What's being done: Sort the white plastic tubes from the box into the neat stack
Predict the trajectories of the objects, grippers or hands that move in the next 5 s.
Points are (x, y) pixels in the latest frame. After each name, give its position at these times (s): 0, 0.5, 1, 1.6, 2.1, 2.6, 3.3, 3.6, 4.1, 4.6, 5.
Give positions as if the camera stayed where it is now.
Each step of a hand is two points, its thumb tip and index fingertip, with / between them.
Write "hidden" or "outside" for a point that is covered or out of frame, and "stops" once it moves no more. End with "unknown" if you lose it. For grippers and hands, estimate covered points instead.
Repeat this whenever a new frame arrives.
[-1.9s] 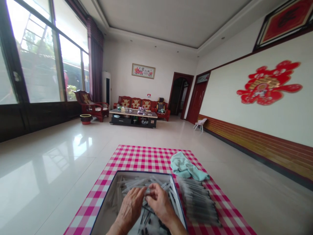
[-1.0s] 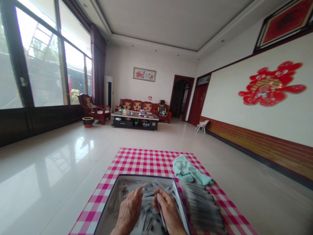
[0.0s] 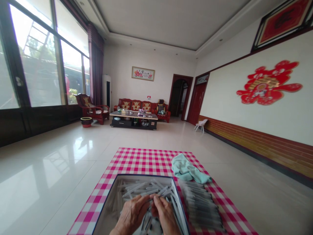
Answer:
white plastic pen tube: (146, 199) (140, 202) (141, 208) (136, 202) (136, 203) (136, 207) (139, 211) (139, 212) (140, 213) (144, 214) (144, 215)
left hand: (147, 203)/(151, 198) (146, 202)/(147, 207) (146, 208)/(148, 209) (138, 204)/(140, 198) (137, 205)/(140, 198) (140, 206)/(144, 198) (144, 211)/(148, 208) (145, 210)/(149, 205) (148, 212)/(150, 210) (151, 216)/(153, 216) (150, 216)/(153, 218)
right hand: (156, 195)/(150, 198) (165, 191)/(162, 190) (150, 201)/(148, 206) (152, 211)/(145, 213) (156, 223)/(149, 225) (152, 204)/(149, 201) (149, 206)/(148, 202) (149, 208)/(147, 204) (153, 209)/(151, 210) (155, 207)/(154, 215) (155, 209)/(155, 222)

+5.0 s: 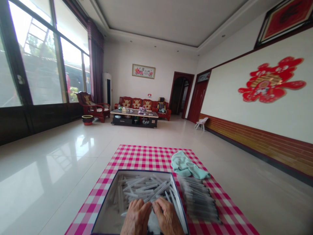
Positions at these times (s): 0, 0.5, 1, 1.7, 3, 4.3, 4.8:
white plastic pen tube: (144, 206) (144, 207) (145, 206) (145, 207) (136, 190) (127, 193) (135, 197)
left hand: (149, 208)/(152, 210) (149, 209)/(152, 212) (148, 208)/(151, 212) (149, 209)/(151, 214) (139, 187)/(140, 182) (129, 193)/(129, 188) (137, 199)/(140, 192)
right hand: (154, 201)/(154, 213) (156, 202)/(155, 212) (156, 205)/(154, 210) (155, 203)/(158, 214) (146, 198)/(142, 223) (145, 206)/(139, 209) (149, 194)/(147, 195)

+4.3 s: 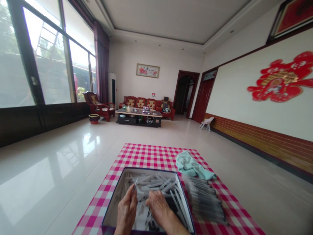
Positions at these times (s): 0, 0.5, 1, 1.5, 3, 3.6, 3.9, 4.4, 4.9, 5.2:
white plastic pen tube: (134, 189) (142, 194) (154, 200) (154, 202) (156, 204) (158, 203) (157, 198) (160, 197) (206, 212) (213, 223)
clear pen cap: hidden (154, 190) (162, 193) (160, 197) hidden hidden hidden hidden hidden hidden
left hand: (136, 190)/(135, 185) (144, 196)/(146, 189) (154, 207)/(157, 196) (154, 205)/(156, 211) (153, 206)/(152, 217) (151, 208)/(155, 212) (153, 201)/(158, 194) (156, 205)/(157, 186) (152, 208)/(152, 192) (150, 204)/(150, 192)
right hand: (151, 203)/(145, 206) (155, 192)/(154, 193) (166, 192)/(165, 188) (162, 196)/(161, 193) (162, 202)/(159, 207) (162, 195)/(162, 207) (163, 198)/(162, 190) (163, 190)/(159, 192) (209, 214)/(202, 211) (215, 225)/(203, 218)

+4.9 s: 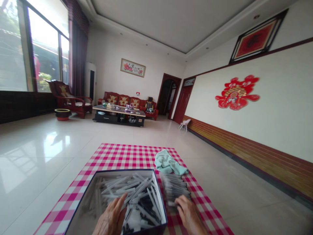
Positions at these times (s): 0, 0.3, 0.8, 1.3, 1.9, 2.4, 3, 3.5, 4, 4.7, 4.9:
white plastic pen tube: (177, 204) (182, 213) (182, 215) (181, 218) stops
white plastic pen tube: hidden hidden hidden (149, 192) (133, 196) (113, 208) (115, 193) (122, 198) (123, 195) stops
left hand: (125, 210)/(127, 193) (123, 207)/(124, 194) (118, 202)/(122, 195) (117, 203)/(122, 196) (128, 197)/(128, 208) (119, 196)/(118, 199) (122, 186)/(124, 185) (125, 198)/(128, 194) (123, 196)/(126, 193) (126, 199)/(128, 195) (125, 200)/(129, 195)
right hand: (180, 206)/(174, 204) (184, 215)/(175, 210) (176, 201)/(172, 202) (152, 195)/(150, 193) (137, 197)/(135, 197) (140, 201)/(133, 200) (139, 191)/(134, 193) (147, 182)/(149, 182) (153, 179)/(154, 180) (150, 181)/(151, 182) (142, 184)/(145, 182)

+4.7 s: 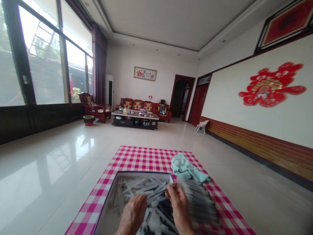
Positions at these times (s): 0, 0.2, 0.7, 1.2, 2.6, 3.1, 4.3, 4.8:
left hand: (145, 201)/(148, 198) (145, 201)/(149, 197) (145, 199)/(149, 196) (143, 198)/(147, 195) (146, 200)/(150, 205) (144, 199)/(149, 201) (143, 199)/(148, 199) (147, 202)/(149, 210)
right hand: (169, 186)/(170, 186) (161, 188)/(163, 186) (149, 193)/(146, 195) (155, 208)/(152, 210) (153, 194)/(152, 193) (157, 193)/(155, 191) (152, 203)/(149, 202) (153, 199)/(151, 199)

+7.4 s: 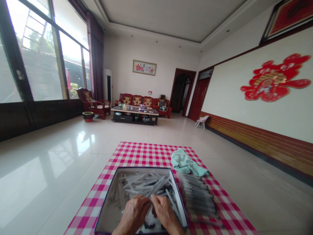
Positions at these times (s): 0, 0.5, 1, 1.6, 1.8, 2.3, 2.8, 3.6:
white plastic pen tube: (149, 200) (148, 194) (135, 187) (134, 186) (134, 187) (136, 189) (145, 195) (148, 199)
clear pen cap: hidden hidden hidden hidden hidden hidden (157, 188) (153, 195)
left hand: (148, 203)/(149, 210) (143, 191)/(142, 201) (139, 188)/(140, 187) (136, 186)/(135, 183) (136, 188)/(136, 184) (137, 190)/(139, 187) (147, 197)/(150, 198) (148, 200)/(144, 213)
right hand: (153, 193)/(154, 210) (157, 190)/(154, 204) (151, 202)/(148, 206) (152, 205)/(146, 207) (150, 205)/(145, 209) (150, 203)/(146, 201) (158, 189)/(155, 189) (155, 192)/(151, 193)

